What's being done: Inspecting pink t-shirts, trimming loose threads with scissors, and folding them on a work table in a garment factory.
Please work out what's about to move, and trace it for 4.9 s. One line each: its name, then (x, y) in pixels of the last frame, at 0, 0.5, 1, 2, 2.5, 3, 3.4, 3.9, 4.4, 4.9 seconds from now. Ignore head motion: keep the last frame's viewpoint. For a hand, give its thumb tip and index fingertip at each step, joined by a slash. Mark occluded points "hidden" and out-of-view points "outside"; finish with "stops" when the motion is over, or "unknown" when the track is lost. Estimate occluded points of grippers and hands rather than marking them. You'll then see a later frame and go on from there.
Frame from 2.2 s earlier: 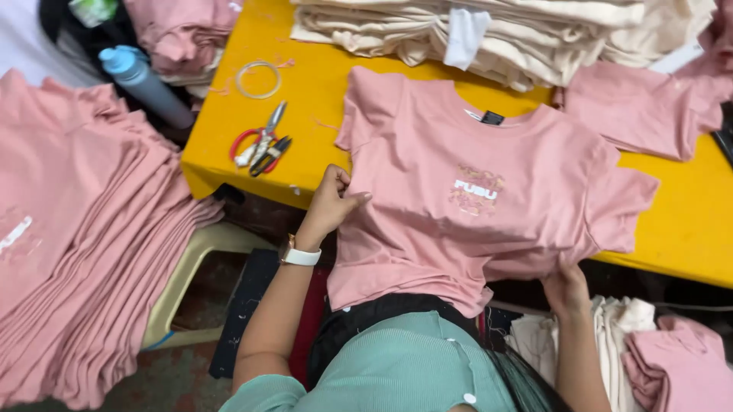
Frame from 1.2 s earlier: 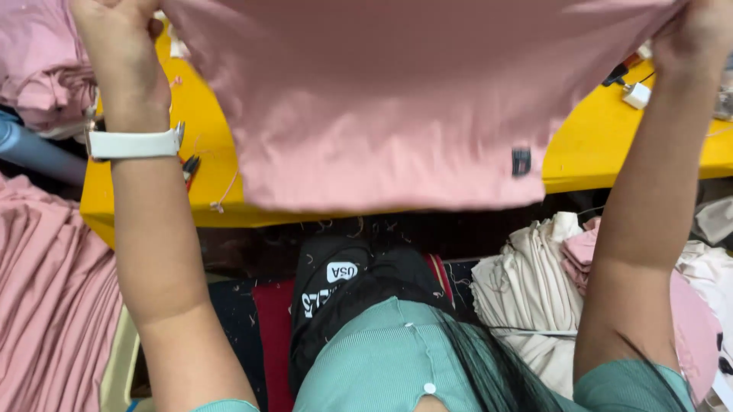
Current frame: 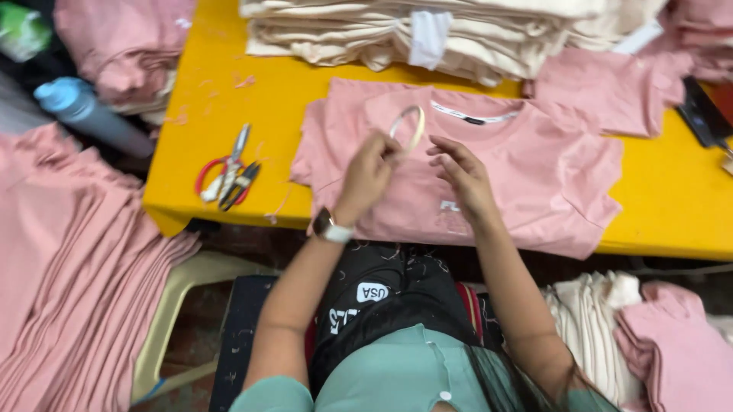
pink FUBU t-shirt: (470, 172) (470, 172) (470, 172) (470, 172) (470, 172) (470, 172) (470, 172) (451, 163) stops
thin roll of masking tape: (407, 130) (488, 167) (500, 176) (417, 197) (429, 210) (426, 184) (394, 160) (407, 82) (451, 140) (466, 130)
left hand: (397, 152)/(394, 148) (481, 191)/(481, 179) (481, 204)/(482, 198) (422, 222)/(423, 216) (435, 234)/(436, 231) (425, 212)/(429, 208) (390, 184)/(395, 181) (396, 113)/(405, 102) (433, 185)/(444, 177) (458, 190)/(462, 182)
right hand: (443, 161)/(438, 142) (472, 199)/(473, 197) (499, 187)/(498, 186) (443, 210)/(443, 205) (447, 226)/(446, 225) (527, 189)/(527, 192) (582, 172)/(586, 164) (516, 129)/(515, 109) (465, 183)/(468, 171) (469, 173)/(467, 168)

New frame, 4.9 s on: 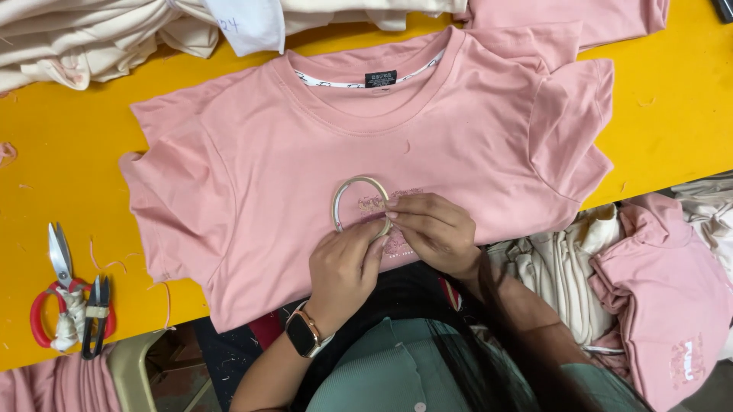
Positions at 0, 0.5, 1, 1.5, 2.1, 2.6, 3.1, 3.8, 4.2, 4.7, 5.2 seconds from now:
thin roll of masking tape: (362, 206) (365, 229) (376, 310) (373, 286) (349, 269) (347, 283) (358, 285) (359, 287) (352, 270) (171, 289) (77, 290)
black thread snips: (95, 317) (95, 317) (95, 317) (95, 317) (95, 317) (198, 297) (321, 274) (366, 263) (348, 265) (196, 297) (109, 308)
left hand: (385, 237)/(387, 223) (382, 245)/(381, 232) (390, 291)/(389, 281) (382, 270)/(381, 260) (360, 256)/(360, 252) (146, 303)/(108, 301) (316, 289)/(307, 270) (364, 280)/(354, 263) (368, 280)/(358, 268) (220, 287)/(205, 288) (129, 289)/(112, 296)
right hand: (391, 220)/(387, 217) (410, 235)/(407, 229) (401, 303)/(399, 294) (391, 285)/(386, 286) (352, 277)/(355, 286) (374, 262)/(365, 269) (375, 261)/(370, 268) (374, 270)/(371, 273) (401, 221)/(400, 217) (434, 124)/(444, 130) (420, 151)/(419, 137)

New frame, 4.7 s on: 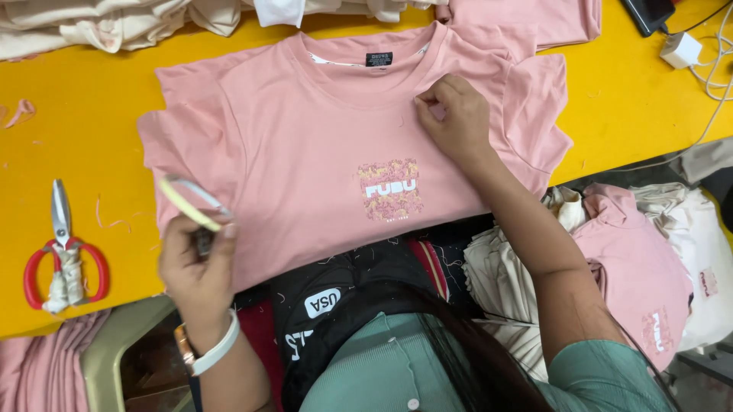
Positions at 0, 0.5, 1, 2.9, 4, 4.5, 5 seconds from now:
pink FUBU t-shirt: (361, 149) (361, 149) (361, 149) (537, 222) (554, 166) (462, 156) (453, 131)
thin roll of masking tape: (195, 203) (110, 203) (27, 162) (6, 130) stops
black thread snips: (204, 240) (118, 236) (69, 167) (46, 190) stops
left hand: (231, 224)/(217, 224) (147, 215)/(128, 225) (86, 176)/(52, 172) outside (344, 210)/(344, 197) (359, 121)/(375, 110) (503, 121)/(487, 121)
right hand: (421, 100)/(431, 104) (411, 117)/(409, 108) (405, 162)/(393, 137) outside (674, 230)/(672, 233) (566, 139)/(560, 129) (529, 170)/(516, 144)

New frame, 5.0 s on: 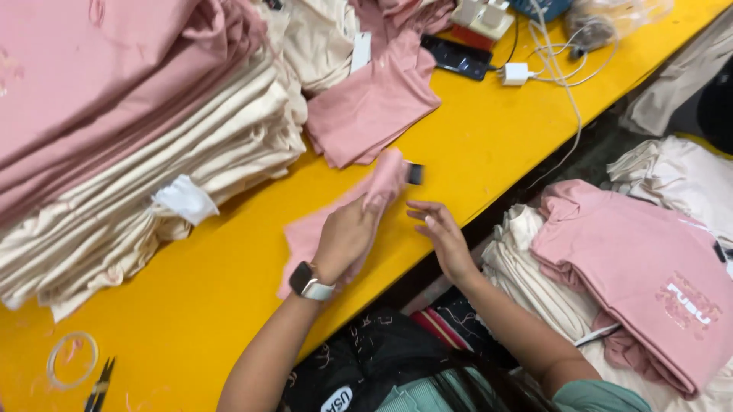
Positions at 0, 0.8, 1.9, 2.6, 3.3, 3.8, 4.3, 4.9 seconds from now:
pink FUBU t-shirt: (349, 223) (437, 193) outside outside outside outside hidden hidden
pink FUBU t-shirt: (647, 275) (647, 275) (647, 275) (649, 280) (691, 293) (481, 337) (273, 319) (313, 302)
left hand: (378, 200)/(381, 201) (408, 158)/(387, 123) (346, 210)/(354, 188) (509, 283)/(517, 272) (614, 259)/(621, 257) unknown
right hand: (428, 220)/(416, 204) (451, 149)/(450, 121) (453, 17)/(453, 2) (570, 254)/(573, 254) (635, 291)/(671, 294) outside (536, 183)/(501, 181) (277, 271)/(261, 237)

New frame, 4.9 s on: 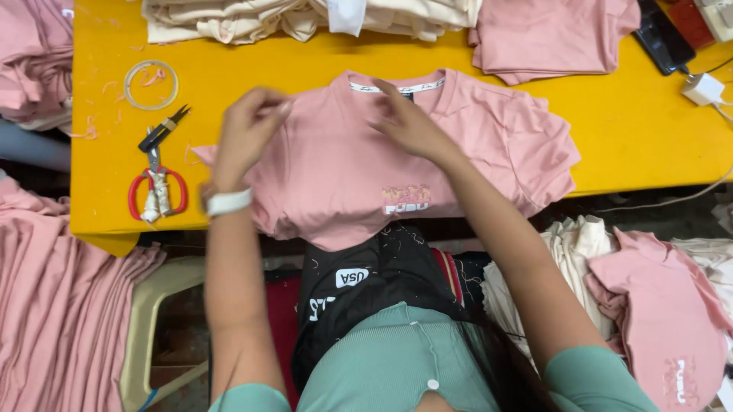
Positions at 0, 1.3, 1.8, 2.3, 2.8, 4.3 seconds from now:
pink FUBU t-shirt: (395, 166) (390, 150) (397, 148) (393, 156) (395, 152) (334, 150)
left hand: (289, 114)/(290, 102) (275, 92)/(275, 82) (349, 166)/(346, 145) (345, 192)/(332, 165) (414, 207)/(419, 188) (362, 157)/(362, 144)
right hand: (369, 122)/(373, 81) (413, 87)/(411, 49) (459, 159)/(467, 144) (487, 177)/(502, 168) (539, 139)/(523, 120) unknown

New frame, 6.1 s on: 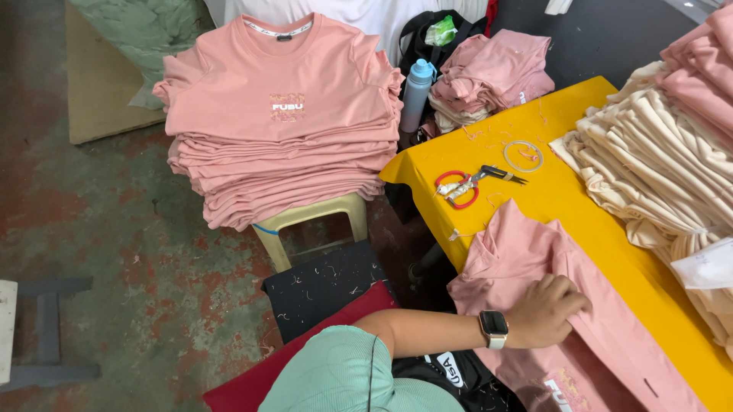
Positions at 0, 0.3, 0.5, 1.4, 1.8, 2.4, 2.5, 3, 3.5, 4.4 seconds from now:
pink FUBU t-shirt: (567, 326) (569, 326) (568, 326) (599, 377) (599, 373) (609, 378) (609, 375) (603, 375) (597, 380) (598, 364)
black thread snips: (502, 174) (502, 174) (502, 174) (502, 174) (502, 174) (502, 174) (502, 174) (502, 174) (502, 174) outside
left hand: (564, 315)/(586, 313) (574, 320)/(592, 313) (573, 320)/(584, 311) (586, 302)/(594, 301) (575, 301)/(583, 295) (568, 309)/(581, 297) (570, 314)/(583, 299) (568, 319)/(583, 299) (542, 219)/(554, 210) outside

